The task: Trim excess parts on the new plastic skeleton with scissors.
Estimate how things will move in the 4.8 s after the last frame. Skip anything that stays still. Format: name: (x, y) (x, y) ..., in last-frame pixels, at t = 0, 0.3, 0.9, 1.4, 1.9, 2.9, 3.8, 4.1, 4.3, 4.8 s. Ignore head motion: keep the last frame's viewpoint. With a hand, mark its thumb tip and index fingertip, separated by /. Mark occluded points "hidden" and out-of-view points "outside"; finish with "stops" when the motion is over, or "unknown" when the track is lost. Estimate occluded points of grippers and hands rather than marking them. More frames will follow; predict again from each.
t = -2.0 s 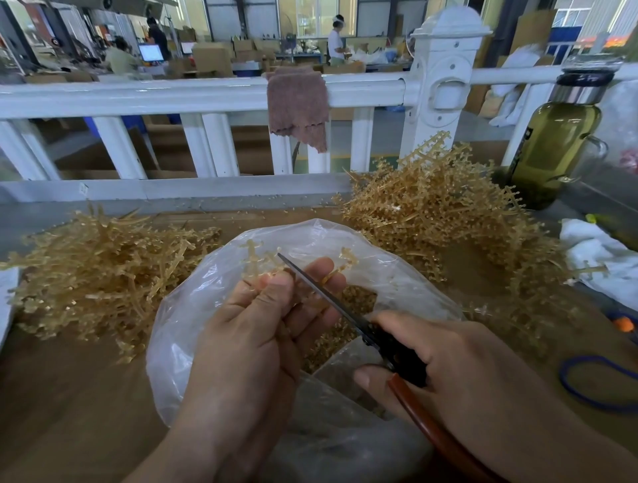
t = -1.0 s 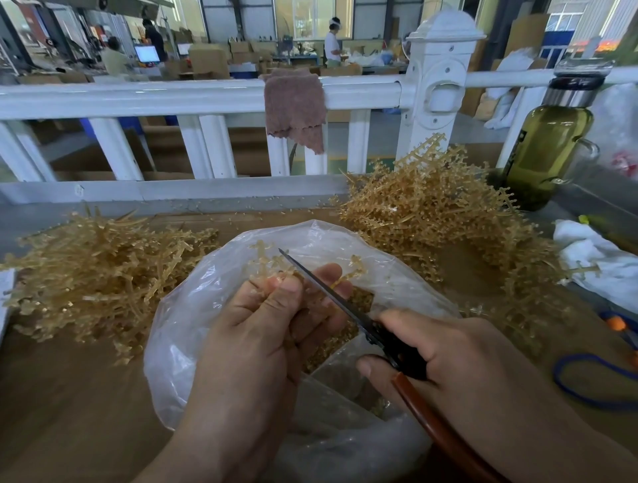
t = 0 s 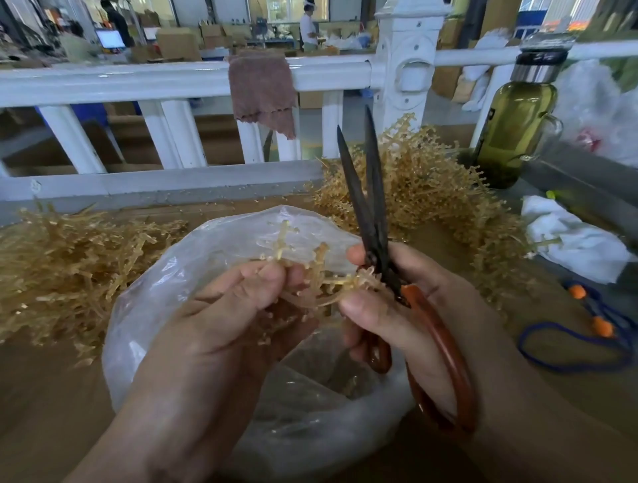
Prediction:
scissors with red-brown handles: (391, 279) (414, 259) (438, 241) (358, 311) (337, 341) (359, 327) (332, 347) (332, 345) (335, 343) (337, 346)
amber branched plastic skeleton: (311, 281) (323, 277) (324, 271) (222, 243) (204, 254) (235, 247) (199, 232) (202, 229) stops
left hand: (293, 263)/(300, 273) (302, 289)/(293, 291) (297, 277)/(288, 306) (216, 252)/(208, 259) (198, 265)/(208, 271) (213, 251)/(233, 254) (178, 240)/(186, 259) (179, 242)/(188, 260) (181, 240)/(188, 255) (178, 239)/(185, 254)
right hand: (330, 332)/(326, 277) (376, 285)/(374, 242) (397, 254)/(400, 218) (333, 367)/(318, 294) (302, 404)/(307, 341) (327, 358)/(335, 323) (292, 401)/(309, 340) (289, 402)/(306, 326) (293, 397)/(309, 335) (297, 392)/(319, 346)

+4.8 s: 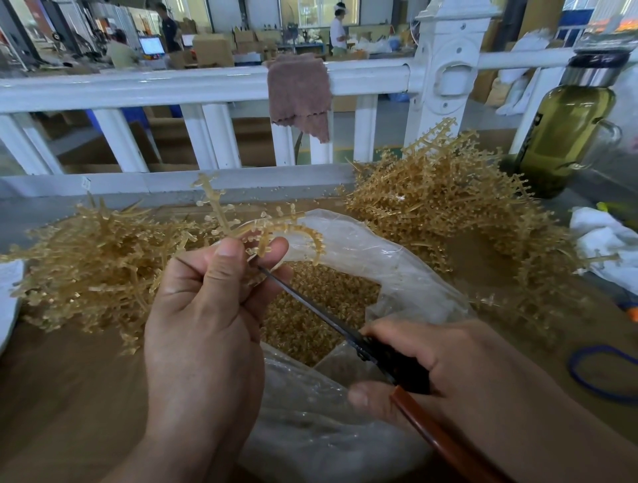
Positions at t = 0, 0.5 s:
scissors with red-brown handles: (381, 356) (390, 339)
amber branched plastic skeleton: (249, 230) (263, 243)
left hand: (225, 238)/(232, 254) (250, 237)/(254, 261)
right hand: (343, 400)/(358, 354) (362, 385)/(375, 346)

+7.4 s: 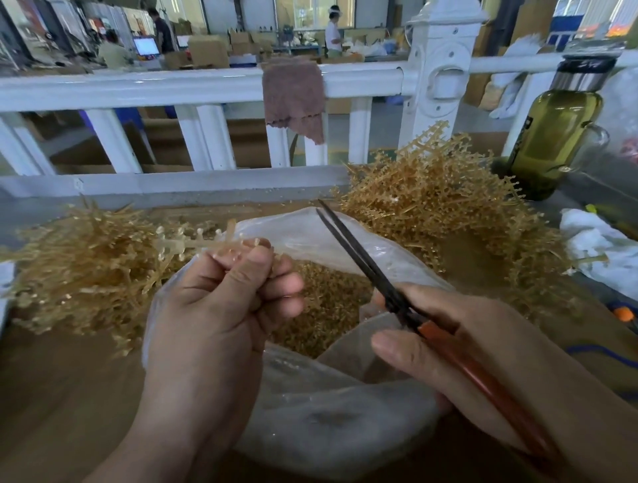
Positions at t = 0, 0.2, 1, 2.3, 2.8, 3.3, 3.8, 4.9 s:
amber branched plastic skeleton: (224, 245) (219, 244) (237, 251) (233, 238) (230, 233) (237, 239) (248, 241) (269, 242)
left hand: (264, 255)/(277, 260) (256, 250)/(267, 248) (275, 259)/(273, 255) (268, 250)/(273, 258) (283, 265)/(272, 260) (261, 254)/(281, 259) (273, 262)/(275, 273) (292, 265)/(289, 275)

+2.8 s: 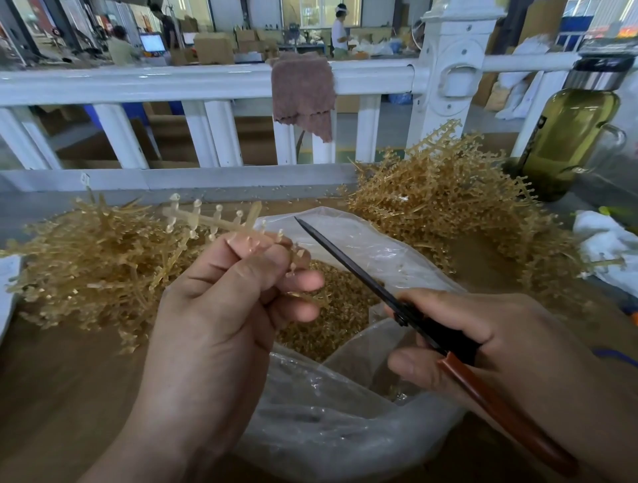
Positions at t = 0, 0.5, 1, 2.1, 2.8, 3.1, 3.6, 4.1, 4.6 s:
amber branched plastic skeleton: (241, 230) (248, 236) (260, 239) (281, 240) (280, 240) (277, 242) (276, 244) (281, 248) (283, 247)
left hand: (295, 264)/(285, 259) (273, 252)/(293, 257) (285, 260)/(286, 272) (304, 264)/(300, 274) (303, 269)/(302, 276) (296, 248)/(298, 277) (279, 257)/(281, 268) (286, 258)/(291, 278) (286, 259)/(291, 275)
right hand: (388, 362)/(375, 315) (389, 369)/(378, 297) (399, 360)/(381, 296) (407, 357)/(391, 306) (405, 354)/(386, 305) (405, 354)/(386, 318) (393, 363)/(395, 314) (393, 365)/(389, 317) (394, 363)/(390, 319)

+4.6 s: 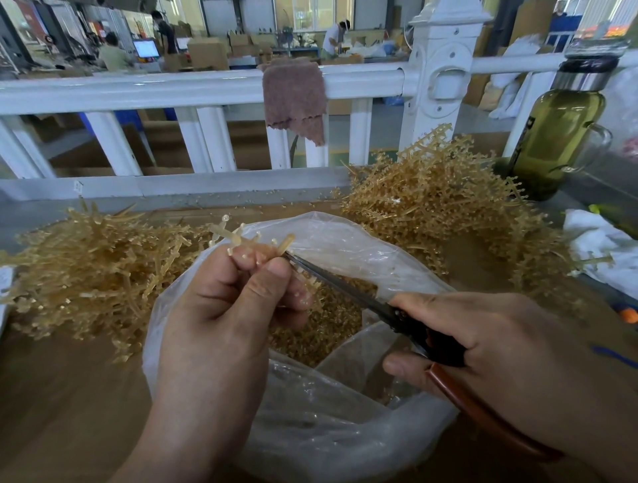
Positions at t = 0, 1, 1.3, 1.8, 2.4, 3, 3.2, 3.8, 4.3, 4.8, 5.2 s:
scissors with red-brown handles: (410, 328) (405, 333) (424, 302) (406, 328) (410, 333) (412, 329) (415, 330) (408, 328) (411, 330) (415, 330) (414, 335)
amber branched plastic skeleton: (273, 253) (274, 260) (275, 261) (283, 261) (298, 268) (301, 270) (303, 271) (299, 271) (303, 280) (308, 288) (308, 287)
left hand: (277, 265)/(281, 280) (275, 265)/(278, 278) (271, 259)/(276, 271) (280, 266)/(269, 269) (292, 274)/(292, 284) (291, 272)/(285, 284) (293, 273)/(281, 287) (291, 257)/(287, 277) (281, 267)/(287, 287) (301, 265)/(294, 292) (284, 271)/(292, 292)
right hand: (385, 365)/(382, 321) (387, 373)/(394, 348) (395, 340)/(400, 307) (380, 370)/(378, 308) (384, 366)/(389, 324) (386, 360)/(384, 328) (389, 357)/(385, 329) (384, 366)/(393, 338) (387, 370)/(390, 325) (392, 363)/(405, 346) (396, 366)/(409, 353)

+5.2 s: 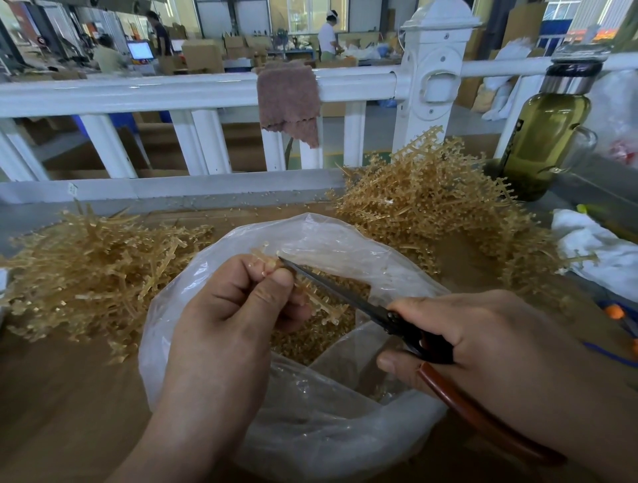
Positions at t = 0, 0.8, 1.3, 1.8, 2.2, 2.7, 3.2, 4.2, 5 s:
amber branched plastic skeleton: (302, 287) (300, 284) (303, 292) (301, 292) (301, 292) (306, 295) (308, 295) (308, 302) (310, 307)
left hand: (279, 271)/(287, 291) (278, 263)/(278, 276) (279, 269)/(285, 282) (281, 272)/(283, 280) (280, 266)/(283, 278) (299, 268)/(291, 284) (286, 272)/(293, 288) (284, 268)/(295, 287) (294, 273)/(299, 287)
right hand: (387, 362)/(401, 350) (374, 364)/(378, 326) (374, 362)/(383, 325) (372, 362)/(371, 318) (372, 367)/(371, 314) (376, 363)/(376, 319) (379, 359)/(398, 343) (379, 374)/(375, 330) (370, 368)/(382, 341)

